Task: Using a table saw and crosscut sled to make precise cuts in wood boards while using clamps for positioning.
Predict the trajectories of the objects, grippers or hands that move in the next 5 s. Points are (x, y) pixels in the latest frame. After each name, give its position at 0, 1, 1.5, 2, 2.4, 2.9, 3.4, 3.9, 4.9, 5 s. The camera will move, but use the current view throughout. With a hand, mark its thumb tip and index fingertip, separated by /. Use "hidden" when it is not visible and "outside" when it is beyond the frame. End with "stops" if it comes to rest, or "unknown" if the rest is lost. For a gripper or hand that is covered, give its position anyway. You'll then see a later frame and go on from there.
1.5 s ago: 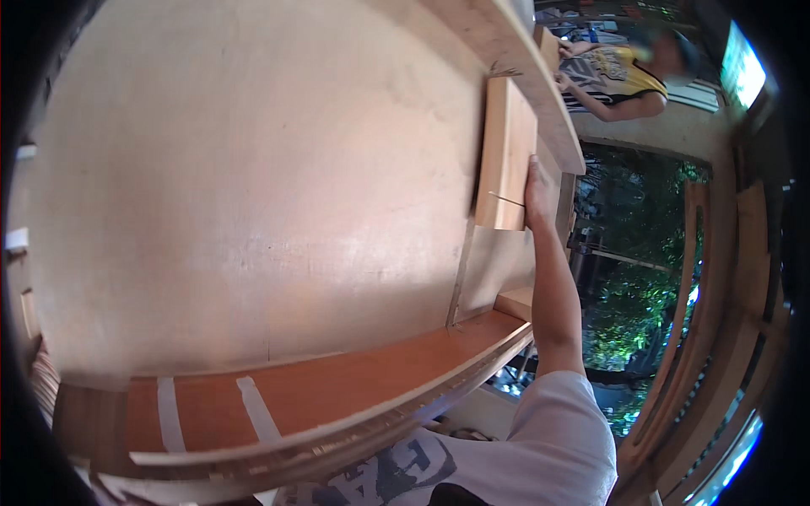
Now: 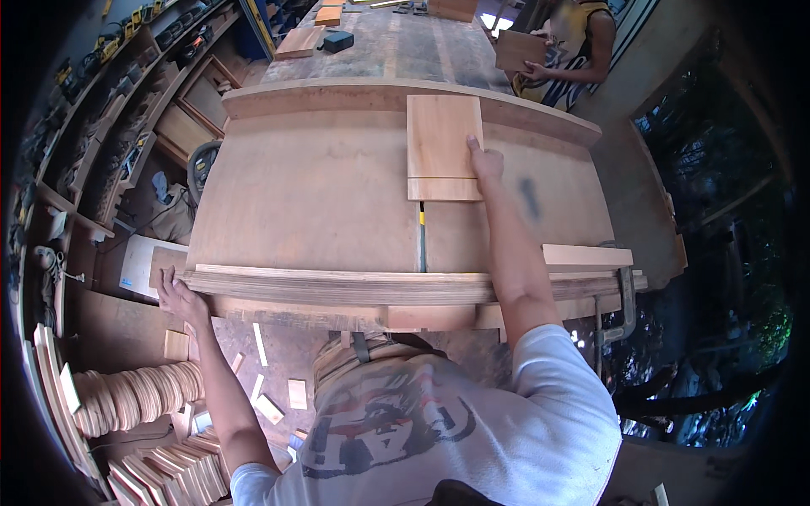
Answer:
light wooden board with saw cuts: (444, 147) (478, 195) (464, 295) (438, 259) (455, 245) (458, 232) (446, 242) (451, 241) (441, 247) (442, 245)
left hand: (174, 277)/(168, 264) (394, 308)/(361, 218) (345, 323)/(361, 297) (353, 274)/(382, 247) (386, 257)/(408, 227) (393, 241)/(410, 211) (359, 242)/(401, 229) (372, 259)/(412, 238) (386, 265)/(379, 237) (384, 265)/(378, 233)
right hand: (466, 135)/(480, 149) (537, 223)/(520, 186) (526, 303)/(508, 261) (508, 243)/(502, 238) (508, 236)/(502, 241) (519, 250)/(534, 243) (534, 267)/(539, 255) (537, 236)/(538, 227) (481, 232)/(475, 214) (484, 231)/(480, 214)

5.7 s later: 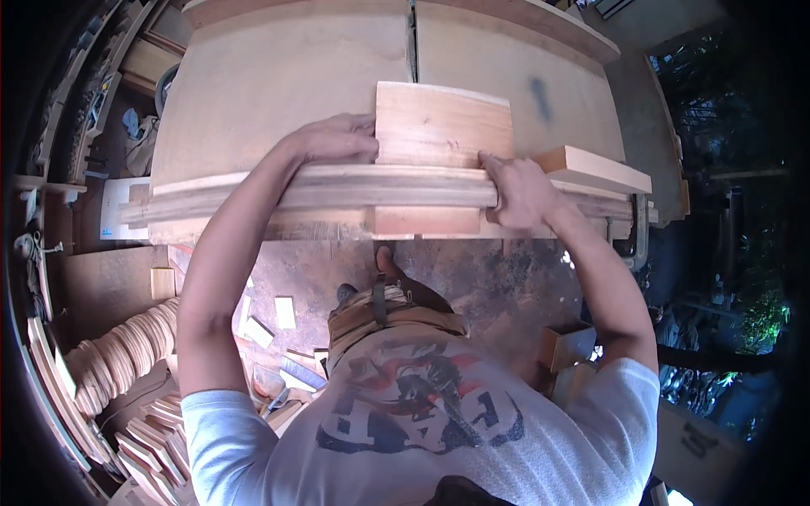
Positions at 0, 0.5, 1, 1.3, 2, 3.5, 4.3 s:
light wooden board with saw cuts: (443, 126) (447, 123) (448, 130) (447, 128) (448, 130) (453, 112) (470, 93)
plywood crosscut sled: (386, 108) (386, 108) (386, 108) (386, 108) (393, 101) (403, 83) (434, 55)
left hand: (372, 152)/(387, 118) (293, 245)/(308, 239) (319, 201)/(334, 193) (317, 206)/(331, 198) (195, 233)/(158, 226) (249, 164)/(233, 128) (267, 122)/(257, 89)
right hand: (494, 209)/(491, 169) (503, 202)/(497, 169) (497, 208)/(495, 174) (496, 206)/(498, 175) (498, 208)/(497, 176) (499, 189)/(497, 160) (501, 165)/(506, 137)

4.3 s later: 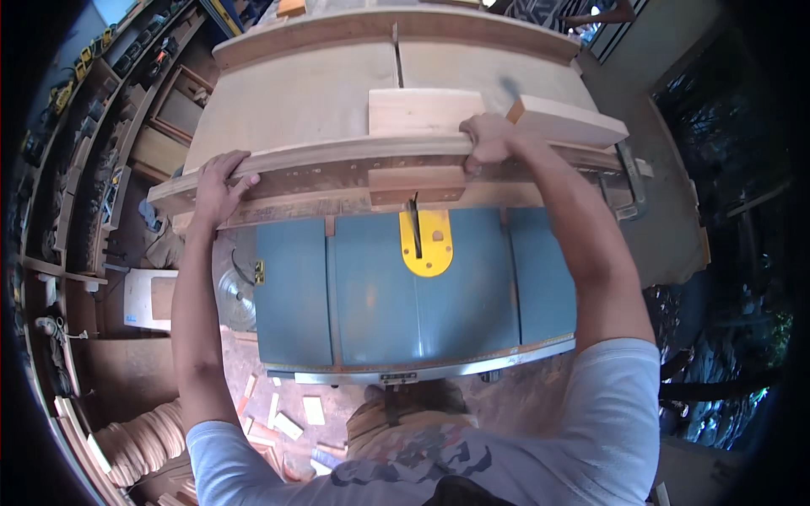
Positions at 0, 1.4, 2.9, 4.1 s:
light wooden board with saw cuts: (425, 113) (450, 270) (431, 305) (552, 111)
plywood crosscut sled: (392, 104) (391, 207) stops
left hand: (257, 176)/(245, 151) (237, 383)/(252, 376) (296, 385)/(296, 381) (343, 437)/(336, 433)
right hand: (475, 166)/(471, 142) (502, 345)/(503, 293) (513, 312)/(519, 275) (591, 133)/(598, 114)

